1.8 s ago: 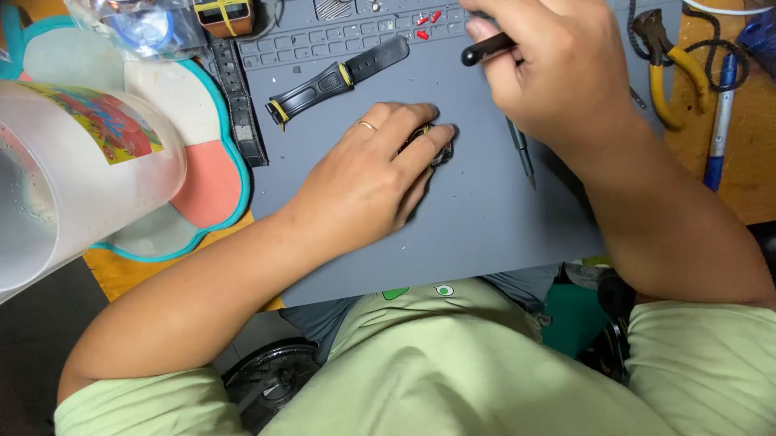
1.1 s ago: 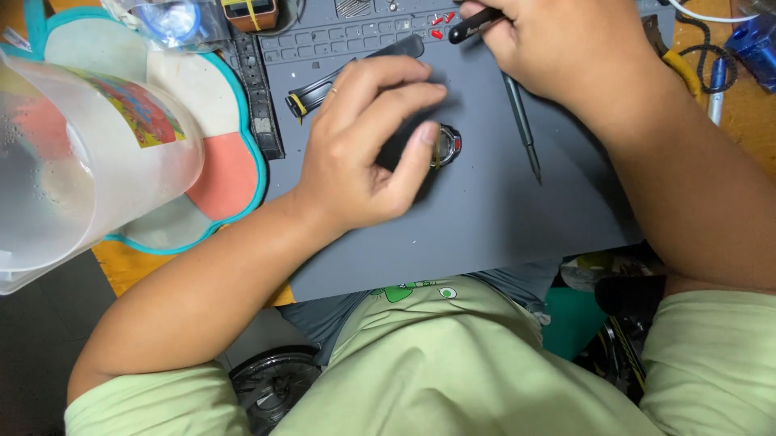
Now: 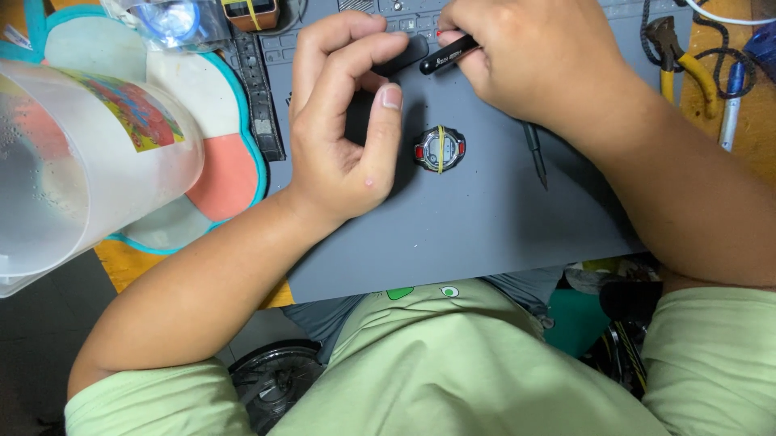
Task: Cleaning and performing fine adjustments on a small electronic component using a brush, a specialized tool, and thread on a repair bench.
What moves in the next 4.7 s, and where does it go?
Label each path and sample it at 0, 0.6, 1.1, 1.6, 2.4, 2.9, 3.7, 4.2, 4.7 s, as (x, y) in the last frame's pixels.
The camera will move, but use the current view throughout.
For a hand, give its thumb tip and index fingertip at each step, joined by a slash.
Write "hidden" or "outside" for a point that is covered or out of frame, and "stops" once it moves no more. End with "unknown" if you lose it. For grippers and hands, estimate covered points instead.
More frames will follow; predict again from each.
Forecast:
pink-bristled brush with black handle: (456, 50) (540, 105) (546, 105) (644, 98) (597, 133) (597, 142) (586, 134) (580, 85) (548, 93)
small red watch button: (439, 33) hidden hidden (460, 74) (478, 100) (476, 112) (478, 114) (478, 116) hidden
left hand: (385, 87)/(400, 40) (468, 126)/(469, 104) (477, 123)/(481, 109) (439, 98)/(449, 78) (464, 128)/(465, 101) (463, 144)/(465, 117) (461, 144)/(461, 121) (468, 135)/(461, 112) (485, 149)/(487, 106)
right hand: (473, 40)/(460, 31) (477, 101)/(477, 105) (486, 102)/(479, 111) (654, 119)/(583, 56) (565, 141)/(534, 113) (577, 142)/(526, 130) (563, 150)/(524, 123) (543, 69)/(502, 87) (489, 120)/(475, 114)

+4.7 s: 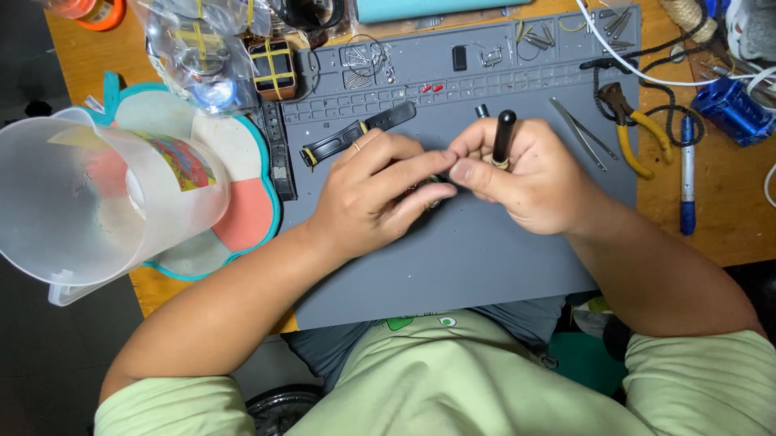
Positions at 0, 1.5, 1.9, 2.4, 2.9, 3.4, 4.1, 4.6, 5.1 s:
pink-bristled brush with black handle: (502, 145) (485, 182) (567, 138) (542, 157) (523, 163) (539, 145) (485, 182) (473, 193) (447, 214)
digital watch case with yellow band: (432, 189) (422, 162) (433, 170) (453, 189) (449, 186) (443, 175) (429, 162) (428, 164) (421, 160)
small red watch button: hidden (447, 162) (540, 126) (518, 154) (493, 161) (509, 137) (449, 158) (444, 159) (439, 154)
left hand: (450, 188)/(448, 156) (430, 177)/(434, 142) (443, 187)/(447, 155) (463, 202)/(464, 181) (461, 196)/(444, 197) (454, 188)/(455, 164) (439, 173)/(434, 140) (435, 174)/(432, 139) (425, 168)/(424, 140)
right hand: (456, 167)/(447, 162) (460, 148)/(451, 153) (541, 123)/(535, 124) (519, 152)/(506, 149) (495, 159)/(491, 154) (517, 135)/(509, 129) (459, 142)/(456, 149) (480, 150)/(449, 150) (471, 177)/(442, 145)

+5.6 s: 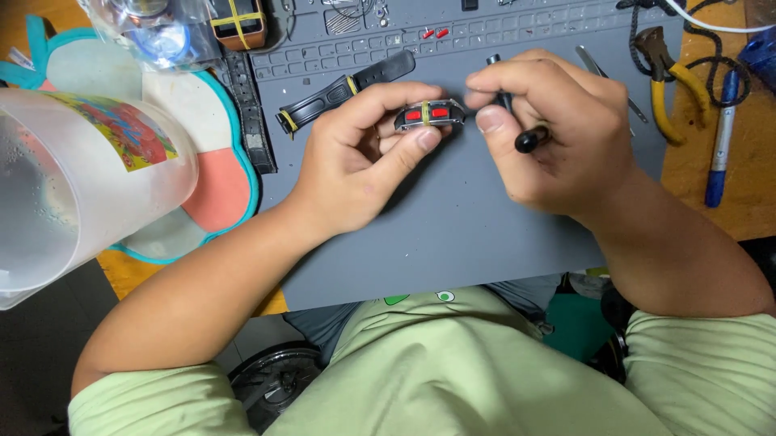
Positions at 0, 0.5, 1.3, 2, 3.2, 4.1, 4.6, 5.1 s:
pink-bristled brush with black handle: (529, 138) (617, 104) (570, 121) (586, 119) (502, 122) (579, 131) (534, 160) (538, 164)
digital watch case with yellow band: (429, 115) (425, 112) (422, 128) (430, 138) (426, 135) (423, 142) (422, 144) (431, 154)
left hand: (432, 142)/(437, 95) (414, 120)/(417, 82) (427, 146)/(436, 117) (443, 160)/(448, 126) (425, 140)/(450, 122) (436, 158)/(439, 131) (441, 162)/(447, 135) (448, 174)/(457, 154)
right hand: (490, 101)/(476, 83) (617, 135)/(576, 42) (524, 133)/(527, 94) (535, 132)/(531, 100) (439, 171)/(467, 132) (541, 147)/(541, 105) (498, 164)/(480, 150) (503, 170)/(484, 169)

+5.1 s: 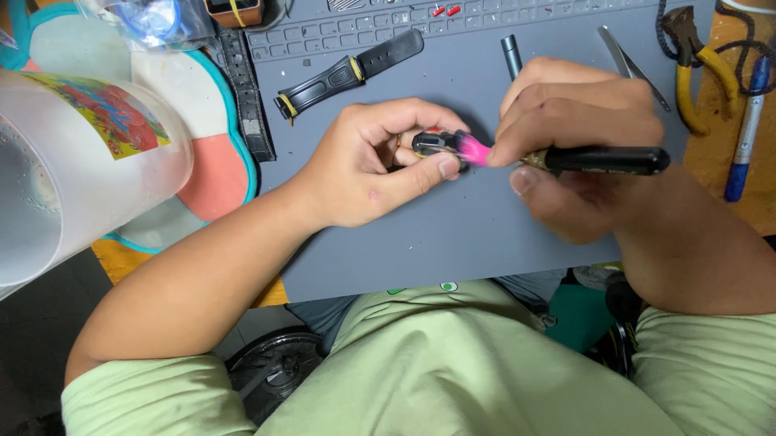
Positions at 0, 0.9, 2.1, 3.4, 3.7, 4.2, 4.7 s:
pink-bristled brush with black handle: (555, 159) (504, 48) (523, 77) (507, 104) (530, 124) (524, 148) (591, 123)
digital watch case with yellow band: (438, 144) (439, 150) (395, 143) (399, 156) (383, 127) (385, 135) (382, 148)
small red watch button: (453, 10) (453, 10) (460, 109) (446, 139) (443, 142) (437, 146) (430, 150)
left hand: (455, 166)/(466, 145) (450, 169)/(460, 144) (454, 157)/(422, 118) (440, 143)/(428, 142) (422, 122)/(412, 125) (422, 138)/(411, 134) (432, 152)/(416, 152)
right hand: (516, 164)/(495, 163) (481, 18)/(474, 15) (468, 107)/(489, 58) (460, 128)/(474, 86) (492, 129)/(475, 106) (478, 147)/(463, 144) (554, 117)/(537, 101)

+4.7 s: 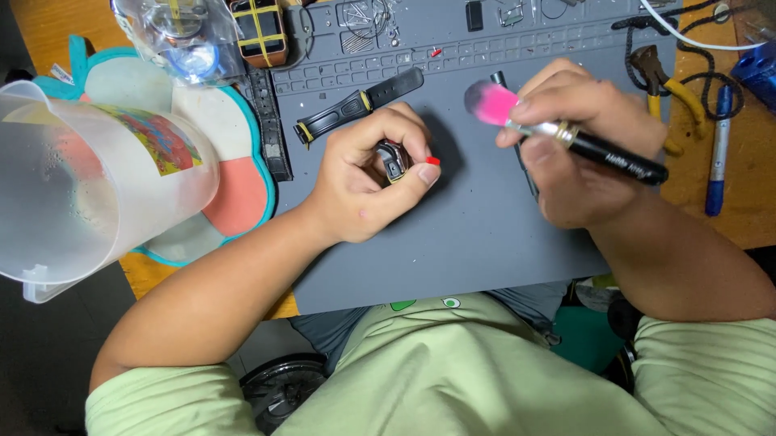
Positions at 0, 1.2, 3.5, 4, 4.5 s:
pink-bristled brush with black handle: (565, 134) (576, 112) (462, 70) (488, 53) (489, 108)
digital watch case with yellow band: (392, 160) (407, 174) (386, 130) (385, 125) (390, 154)
small red watch button: (433, 161) (449, 167) (464, 109) stops
small red watch button: (435, 52) (435, 52) hidden (430, 80) (430, 142)
left hand: (434, 163)/(420, 163) (444, 165)/(436, 171) (399, 145)/(411, 115) (426, 145)/(410, 108) (428, 145)/(419, 147)
right hand: (534, 130)/(520, 118) (539, 108)/(543, 107) (464, 56)/(441, 56) (435, 72)/(444, 55) (439, 137)/(458, 108)

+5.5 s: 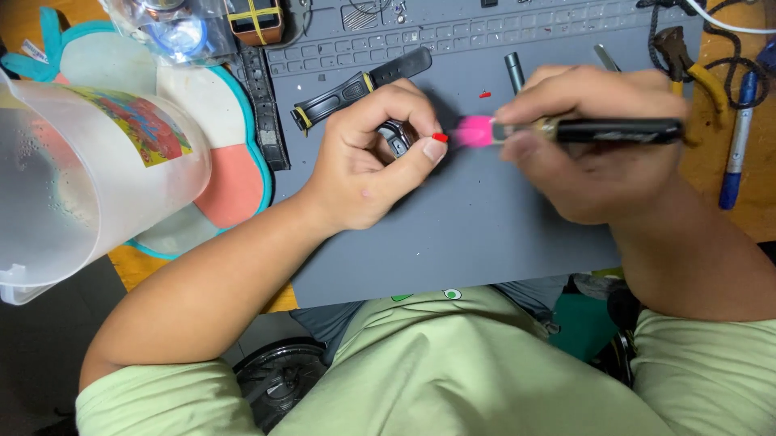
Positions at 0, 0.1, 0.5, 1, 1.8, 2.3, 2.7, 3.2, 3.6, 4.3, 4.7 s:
pink-bristled brush with black handle: (563, 131) (622, 104) (608, 154) (561, 173) (525, 124) (521, 123) (531, 117) (506, 131) (501, 132) (515, 117) (592, 60)
digital watch case with yellow band: (395, 138) (397, 141) (398, 148) (406, 152) (411, 153) (417, 140) (442, 132) (441, 129) (435, 120) (433, 121) (436, 134)
small red watch button: (440, 138) (439, 142) (439, 152) (445, 149) (454, 143) (468, 120) (473, 119) (456, 128) (454, 118) (453, 111) (449, 113)
left hand: (440, 138)/(433, 140) (440, 141)/(433, 143) (441, 153)/(433, 146) (448, 147)/(439, 150) (451, 142)/(442, 148) (463, 157)/(450, 129) (439, 146)/(463, 76) (446, 141)/(448, 67) (435, 137)/(433, 63) (440, 135)/(450, 79) (442, 137)/(442, 113)
right hand: (507, 130)/(504, 119) (575, 93)/(573, 79) (563, 159)/(573, 126) (504, 169)/(511, 144) (471, 144)/(487, 114) (472, 124)/(481, 108) (474, 114)/(493, 104) (465, 125)/(470, 122) (465, 113)/(468, 118) (487, 109)/(480, 102) (567, 37)/(548, 38)

